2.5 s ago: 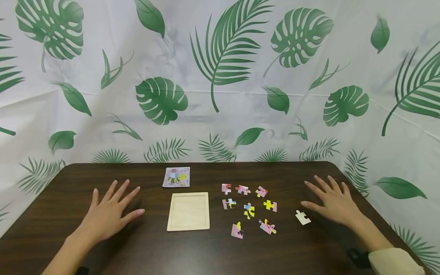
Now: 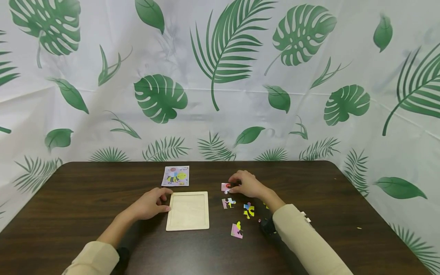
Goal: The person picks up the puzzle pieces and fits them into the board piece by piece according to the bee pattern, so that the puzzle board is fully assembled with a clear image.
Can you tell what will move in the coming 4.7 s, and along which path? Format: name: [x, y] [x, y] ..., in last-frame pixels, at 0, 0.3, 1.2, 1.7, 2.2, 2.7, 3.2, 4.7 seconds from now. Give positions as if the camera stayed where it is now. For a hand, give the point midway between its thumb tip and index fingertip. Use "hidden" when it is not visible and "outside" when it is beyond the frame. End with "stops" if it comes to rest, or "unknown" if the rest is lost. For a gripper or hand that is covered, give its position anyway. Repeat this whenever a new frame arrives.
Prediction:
pink corner puzzle piece with red flower: [225, 187] [225, 187] [225, 188] [225, 188] [225, 189] [221, 188] [200, 191] [180, 200]
right hand: [231, 187] [230, 187] [230, 188] [230, 190] [230, 190] [227, 189] [207, 193] [187, 202]

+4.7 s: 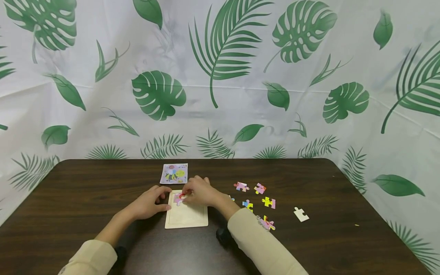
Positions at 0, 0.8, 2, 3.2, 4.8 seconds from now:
right hand: [185, 200] [184, 199] [214, 186] [246, 188] [242, 187]

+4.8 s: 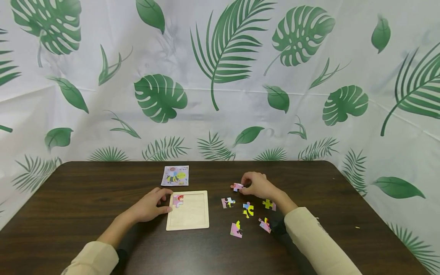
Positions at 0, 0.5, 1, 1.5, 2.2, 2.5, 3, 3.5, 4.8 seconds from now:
pink edge puzzle piece with red tab: [237, 187] [216, 189] [192, 196] [188, 198] stops
right hand: [243, 189] [222, 190] [199, 197] [194, 200] [192, 200] [190, 200] stops

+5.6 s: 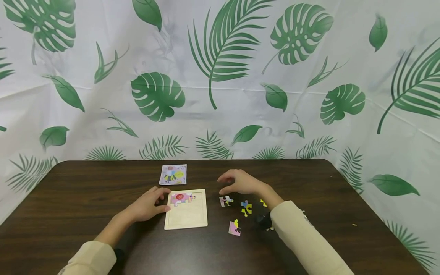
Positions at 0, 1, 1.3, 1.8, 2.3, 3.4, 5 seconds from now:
pink corner puzzle piece with yellow tab: hidden [259, 189] [258, 189] [258, 189] [259, 190] [257, 189] [200, 197]
right hand: [221, 187] [264, 190] [263, 191] [263, 191] [264, 191] [261, 191] [204, 196]

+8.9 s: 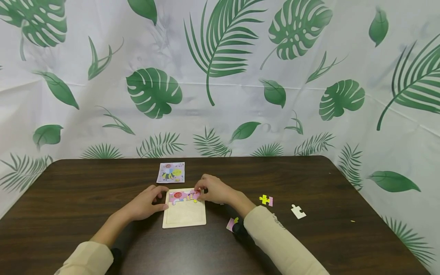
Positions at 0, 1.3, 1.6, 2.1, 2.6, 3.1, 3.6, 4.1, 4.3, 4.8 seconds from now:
right hand: [199, 195] [201, 196] [200, 196] [199, 196] [213, 191] [227, 197] stops

